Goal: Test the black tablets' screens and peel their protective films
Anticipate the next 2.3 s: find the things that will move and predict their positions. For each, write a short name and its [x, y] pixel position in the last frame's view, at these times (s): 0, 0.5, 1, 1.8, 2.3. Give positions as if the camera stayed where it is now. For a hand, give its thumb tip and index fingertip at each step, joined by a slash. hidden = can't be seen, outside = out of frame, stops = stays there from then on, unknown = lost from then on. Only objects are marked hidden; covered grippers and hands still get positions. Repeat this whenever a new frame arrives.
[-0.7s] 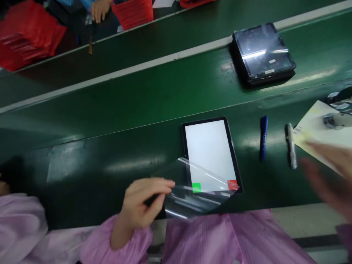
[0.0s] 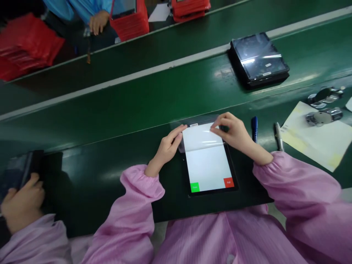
clear protective film: [199, 136] [204, 119] [206, 121] [208, 168] [211, 205]
left hand: [183, 134]/[188, 128] [176, 135]/[181, 130] [177, 138]/[182, 130] [180, 184]/[194, 179] [198, 226]/[198, 229]
right hand: [211, 129]/[211, 131] [217, 120]/[218, 121] [217, 121]/[217, 121] [211, 147]/[211, 153] [221, 210]/[216, 194]

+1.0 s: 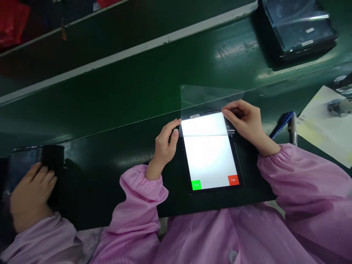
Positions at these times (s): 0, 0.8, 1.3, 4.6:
clear protective film: [209, 111] [212, 167] [214, 204] hidden
left hand: [175, 132]/[181, 123] [180, 183]/[195, 177] [200, 225]/[200, 226] unknown
right hand: [222, 111]/[222, 112] [216, 144]/[215, 150] [226, 212]/[219, 194] unknown

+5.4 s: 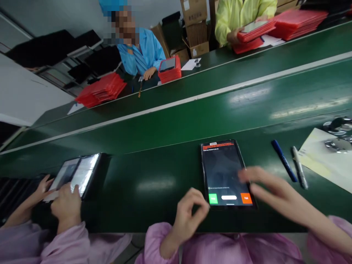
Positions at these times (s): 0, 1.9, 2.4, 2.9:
left hand: [198, 194]/[194, 184] [210, 160]/[207, 149] [203, 150]/[201, 141] [202, 153]/[200, 145]

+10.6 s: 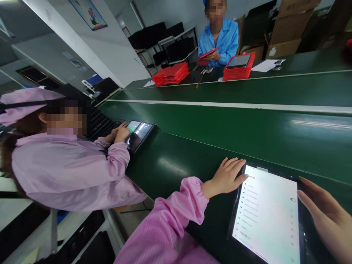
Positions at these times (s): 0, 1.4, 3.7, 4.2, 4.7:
right hand: [297, 190]/[299, 180] [297, 189]/[298, 180] [292, 177]/[288, 168] [289, 177]/[287, 167] [306, 182]/[291, 175]

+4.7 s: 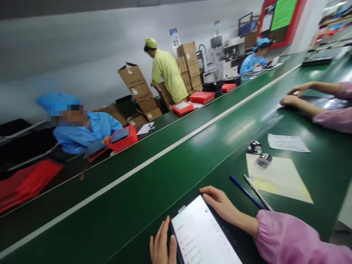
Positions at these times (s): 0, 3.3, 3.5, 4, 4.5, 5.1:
right hand: [201, 195]/[198, 194] [260, 162]/[256, 156] [217, 163]/[215, 155] [197, 163]/[203, 165] [203, 192]/[202, 190] outside

